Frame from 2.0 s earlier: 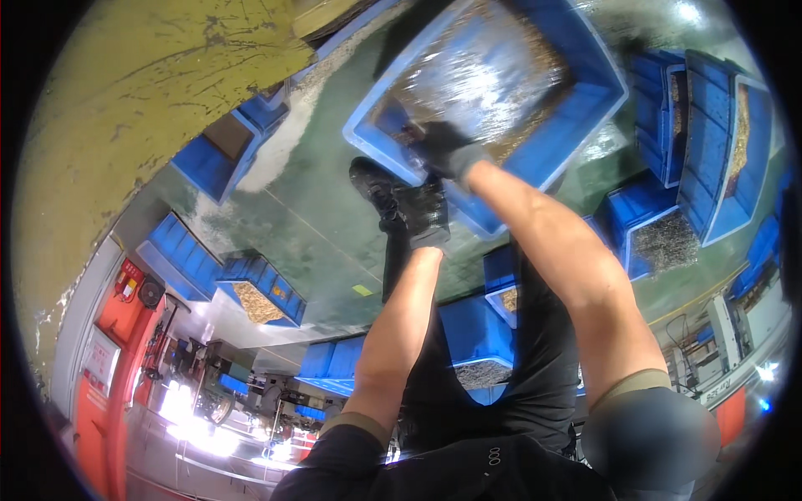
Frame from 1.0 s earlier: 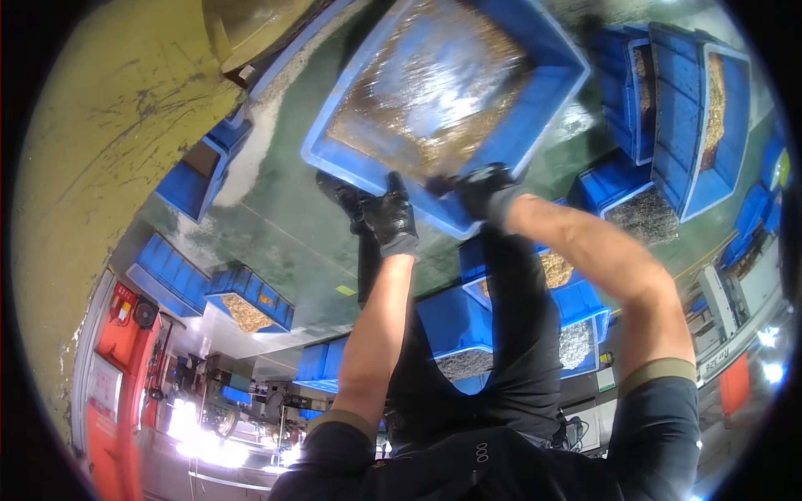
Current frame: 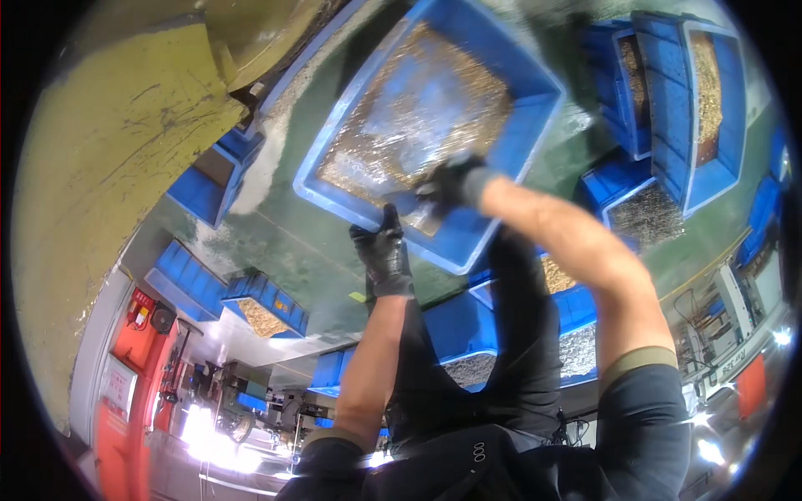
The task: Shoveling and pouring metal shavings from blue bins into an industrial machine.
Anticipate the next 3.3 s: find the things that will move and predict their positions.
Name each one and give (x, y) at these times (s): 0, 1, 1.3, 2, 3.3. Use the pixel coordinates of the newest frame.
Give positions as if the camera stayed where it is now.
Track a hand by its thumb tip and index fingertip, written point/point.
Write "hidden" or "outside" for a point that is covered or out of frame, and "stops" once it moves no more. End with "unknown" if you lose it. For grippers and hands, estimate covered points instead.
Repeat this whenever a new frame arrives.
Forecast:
blue plastic bin with oily residue: (429, 128) (434, 134) (430, 134) (437, 137) (437, 152)
metal scraper with wooden handle: (411, 197) (441, 121) (359, 148) (427, 47) (505, 111)
left hand: (386, 209)/(380, 216) (385, 216)/(382, 217) (396, 217)/(382, 216) (400, 239)/(394, 230) (421, 215)/(401, 209)
right hand: (434, 203)/(439, 185) (437, 125)/(463, 114) (371, 142)/(389, 117) (423, 68)/(421, 53) (505, 131)/(506, 122)

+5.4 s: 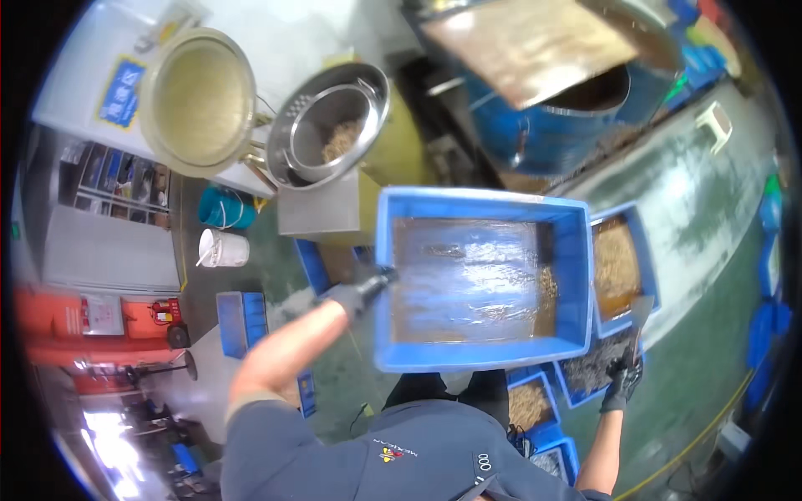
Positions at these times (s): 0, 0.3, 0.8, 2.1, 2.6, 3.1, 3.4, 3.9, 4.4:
blue plastic bin with oily residue: (482, 279) (337, 105) (262, 31) (266, 16) (266, 30) (244, 43) stops
metal scraper with wooden handle: (638, 326) (620, 293) (512, 185) hidden hidden hidden hidden hidden hidden
left hand: (398, 278)/(391, 269) (219, 48)/(230, 46) outside (239, 10)/(239, 10) (251, 6)/(252, 7) (236, 14)/(238, 15) (236, 8)/(238, 9) (235, 15)/(235, 14) (240, 22)/(241, 20)
right hand: (629, 349)/(629, 344) (623, 320)/(614, 327) (515, 245)/(516, 193) (386, 6)/outside (339, 29)/(322, 26) (302, 62)/(299, 70) (283, 82)/(276, 76) (287, 54)/(290, 49) (296, 40)/(291, 38)

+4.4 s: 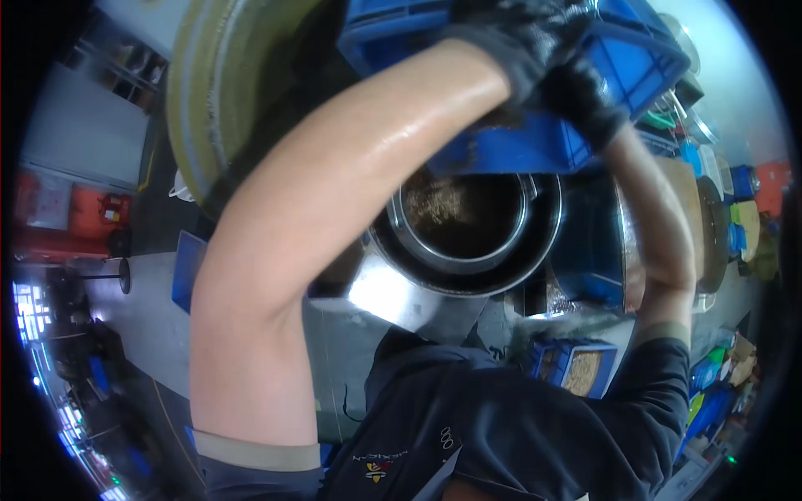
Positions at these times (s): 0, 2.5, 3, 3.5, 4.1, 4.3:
blue plastic bin with oily residue: (514, 69) hidden hidden (516, 80) (536, 83) (503, 73)
right hand: (531, 84)/(522, 70) (511, 144)/(490, 132) (472, 115)/(466, 116) (481, 168)/(478, 155) (504, 126)/(497, 107) (486, 113)/(485, 99)

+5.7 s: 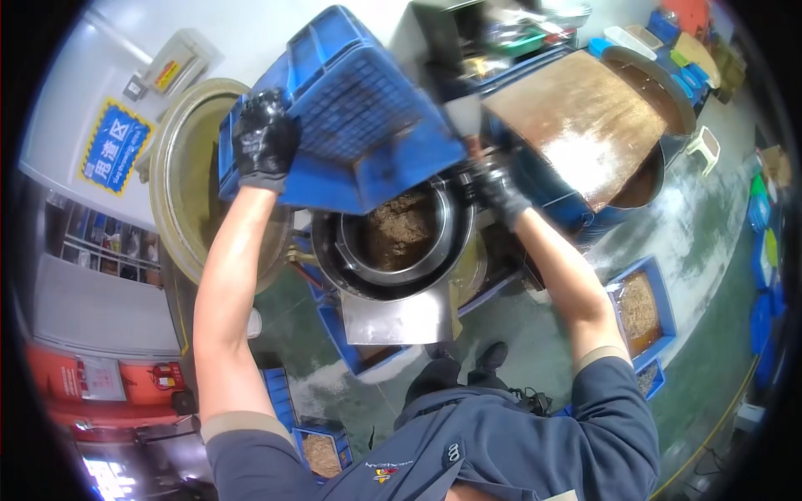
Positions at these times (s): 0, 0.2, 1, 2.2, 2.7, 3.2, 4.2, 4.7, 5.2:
blue plastic bin with oily residue: (345, 119) (374, 105) (377, 116) (432, 250) (406, 248) (498, 308) (620, 463) (655, 433) (638, 461)
metal scraper with wooden handle: (467, 128) (482, 142) (570, 248) hidden hidden hidden hidden hidden hidden
left hand: (292, 110)/(285, 92) (305, 99)/(298, 85) (274, 92)/(264, 84) (393, 370)/(373, 357) (328, 345)/(327, 331) (367, 354)/(379, 340) (613, 428)/(616, 417) (654, 420)/(651, 414) (603, 404)/(610, 399)
right hand: (511, 129)/(487, 139) (489, 177)/(484, 164) (578, 233)/(579, 241) (495, 316)/(497, 285) (504, 279)/(496, 265) (566, 419)/(554, 390) outside (373, 446)/(374, 447) (387, 433)/(382, 434)

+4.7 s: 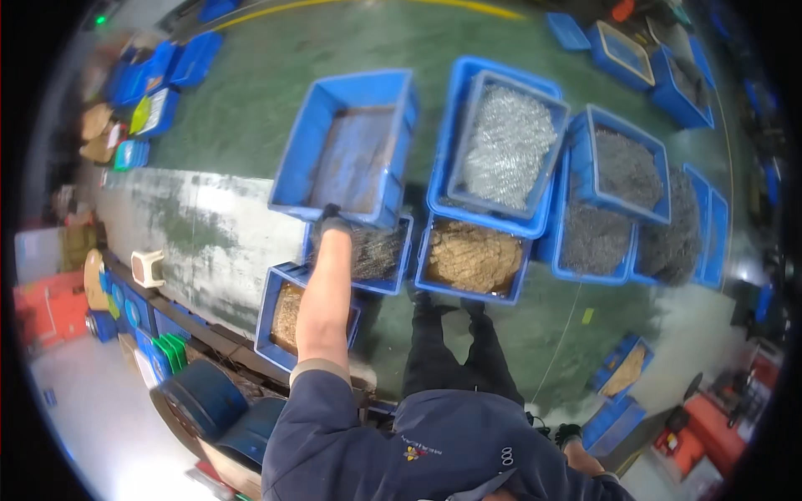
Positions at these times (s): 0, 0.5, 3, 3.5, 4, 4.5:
blue plastic bin with oily residue: (347, 150) (391, 120) hidden hidden hidden hidden
left hand: (335, 204)/(336, 211) (381, 270)/(372, 256) (652, 340)/(647, 340) (631, 332)/(629, 334) (640, 327)/(637, 322) (643, 336)/(639, 332)
right hand: (558, 429)/(561, 422) (539, 434)/(543, 432) (548, 443)/(547, 437) (588, 400)/(588, 396) (587, 400)/(582, 395) (604, 405)/(607, 395)

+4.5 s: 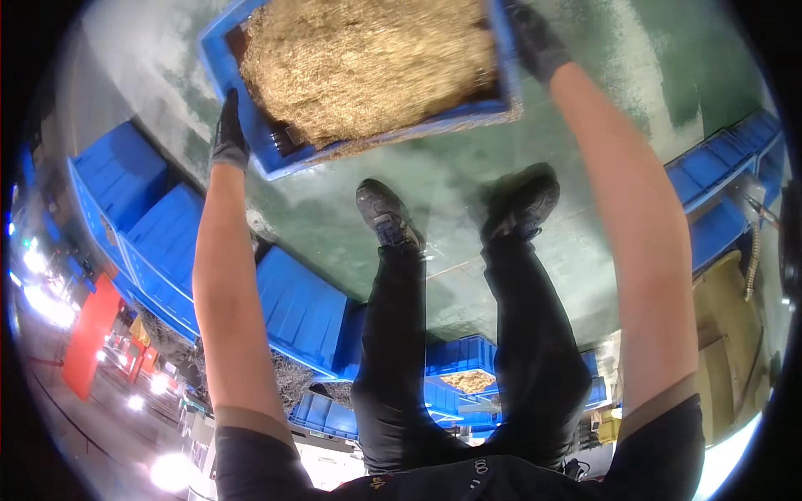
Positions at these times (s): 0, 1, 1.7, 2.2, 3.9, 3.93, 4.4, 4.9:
blue bin full of brass shavings: (366, 69) (399, 41) (398, 36) (400, 57) (603, 197) (607, 199) (610, 198) (631, 239)
left hand: (235, 89)/(248, 86) (276, 29)/(282, 50) (251, 153)/(256, 137) (511, 236)/(519, 228) (561, 335)/(556, 323) (563, 338)/(558, 327) (612, 358)/(615, 344) (608, 354)/(602, 343)
right hand: outside (547, 97)/(542, 91) (572, 57)/(545, 65) (556, 52)/(537, 60) (633, 260)/(630, 245) (641, 258)/(635, 244) (654, 250)/(648, 239) (644, 244)/(645, 245)

